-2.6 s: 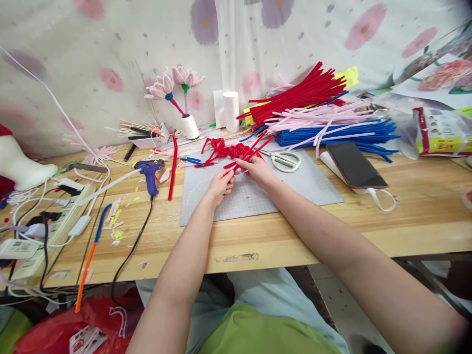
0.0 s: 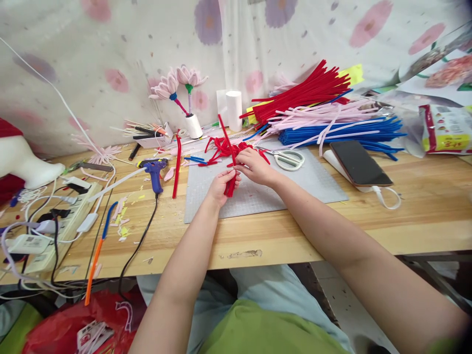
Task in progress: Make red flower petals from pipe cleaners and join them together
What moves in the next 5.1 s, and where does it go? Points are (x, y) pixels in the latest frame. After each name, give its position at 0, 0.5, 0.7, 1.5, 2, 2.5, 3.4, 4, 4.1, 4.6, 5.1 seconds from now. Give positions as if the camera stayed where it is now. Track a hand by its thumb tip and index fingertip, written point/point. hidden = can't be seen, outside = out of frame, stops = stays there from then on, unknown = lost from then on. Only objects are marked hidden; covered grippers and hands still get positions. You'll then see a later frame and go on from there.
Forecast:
red pipe cleaner petal: (231, 182) (231, 172) (234, 177) (222, 179) (222, 180) (224, 177) (234, 174) (235, 172) (235, 172) (230, 172) (228, 173)
left hand: (235, 171)/(237, 173) (235, 170)/(236, 168) (236, 172)/(239, 170) (219, 162)/(219, 166) (214, 164)/(217, 166) (216, 162)/(224, 163) (212, 162)/(213, 167) (229, 165)/(227, 165) (229, 164)/(227, 163) (227, 162)/(223, 167) (223, 164)/(221, 164)
right hand: (233, 167)/(236, 170) (236, 165)/(238, 167) (235, 165)/(237, 166) (225, 174)/(228, 179) (219, 178)/(223, 182) (223, 176)/(225, 178) (230, 171)/(231, 176) (230, 170)/(236, 177) (228, 170)/(233, 176) (226, 171)/(225, 172) (224, 178)/(225, 180)

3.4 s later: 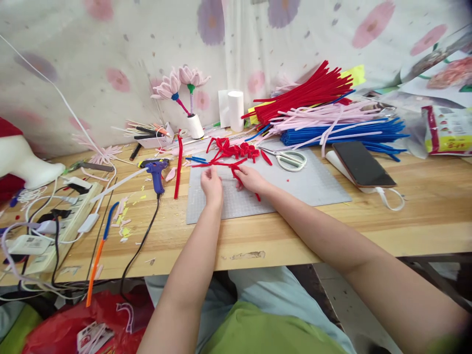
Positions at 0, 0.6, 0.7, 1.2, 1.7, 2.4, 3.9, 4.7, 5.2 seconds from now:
red pipe cleaner petal: (237, 174) (239, 173) (238, 173) (233, 172) (231, 173) (230, 174) (224, 171) (225, 168) (221, 169)
left hand: (215, 163)/(217, 167) (232, 165)/(230, 166) (232, 164)/(230, 163) (230, 162)/(226, 167) (226, 164)/(224, 165) (228, 162)/(232, 167) (215, 158)/(221, 160) (223, 160)/(227, 160) (213, 159)/(219, 158)
right hand: (233, 172)/(234, 177) (234, 170)/(239, 177) (232, 170)/(237, 176) (229, 171)/(228, 172) (227, 179)/(228, 180) (225, 179)/(230, 184) (225, 175)/(233, 181) (226, 170)/(231, 180) unknown

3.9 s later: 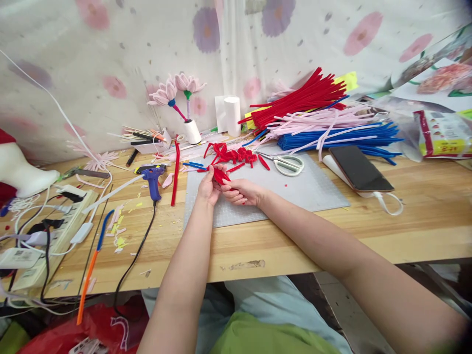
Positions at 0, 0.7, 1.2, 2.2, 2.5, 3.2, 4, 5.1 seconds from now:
red pipe cleaner petal: (221, 177) (222, 174) (218, 175) (216, 180) (219, 178) (220, 178) (224, 179) (233, 179)
left hand: (211, 164)/(217, 166) (220, 166)/(224, 166) (209, 165)/(215, 164) (205, 166)/(211, 168) (209, 165)/(216, 166) (212, 165)/(219, 167) (225, 172)/(227, 169) (237, 178)/(240, 176)

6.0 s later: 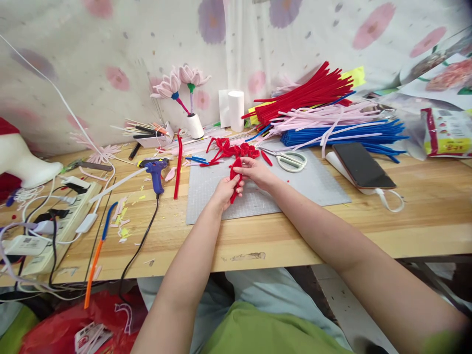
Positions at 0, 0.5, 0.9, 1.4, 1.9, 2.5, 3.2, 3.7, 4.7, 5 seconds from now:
red pipe cleaner petal: (236, 175) (238, 170) (239, 170) (238, 167) (238, 168) (238, 169) (241, 174) (237, 166) (237, 165) (229, 163)
left hand: (241, 173)/(247, 177) (235, 172)/(241, 173) (239, 176)/(244, 176) (242, 174)/(244, 179) (241, 176)/(243, 180) (237, 177)/(239, 183) (235, 180)/(239, 186) unknown

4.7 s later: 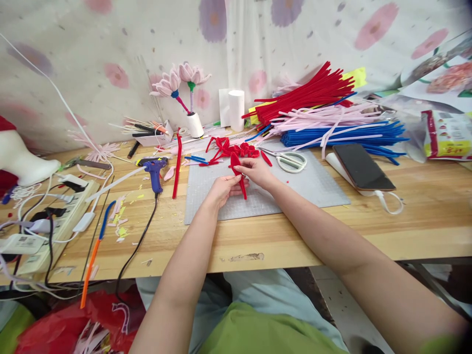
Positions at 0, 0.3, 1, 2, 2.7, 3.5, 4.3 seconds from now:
left hand: (243, 175)/(245, 178) (236, 172)/(239, 173) (237, 174)/(240, 177) (239, 173)/(243, 176) (233, 168)/(237, 171) (239, 171)/(241, 174) (234, 171)/(233, 168)

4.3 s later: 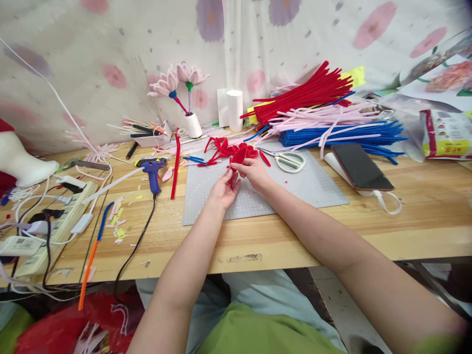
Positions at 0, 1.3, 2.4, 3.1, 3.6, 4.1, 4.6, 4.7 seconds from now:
left hand: (232, 171)/(231, 168) (242, 174)/(241, 174) (237, 167)/(242, 176) (232, 169)/(237, 175) (238, 170)/(242, 174) (238, 175)/(232, 171) (239, 171)/(240, 168) (239, 172)/(241, 168)
right hand: (231, 165)/(235, 168) (233, 167)/(243, 169) (232, 166)/(237, 169) (230, 168)/(233, 169) (234, 167)/(241, 175) (234, 171)/(239, 180) (235, 169)/(240, 176) (235, 170)/(238, 174)

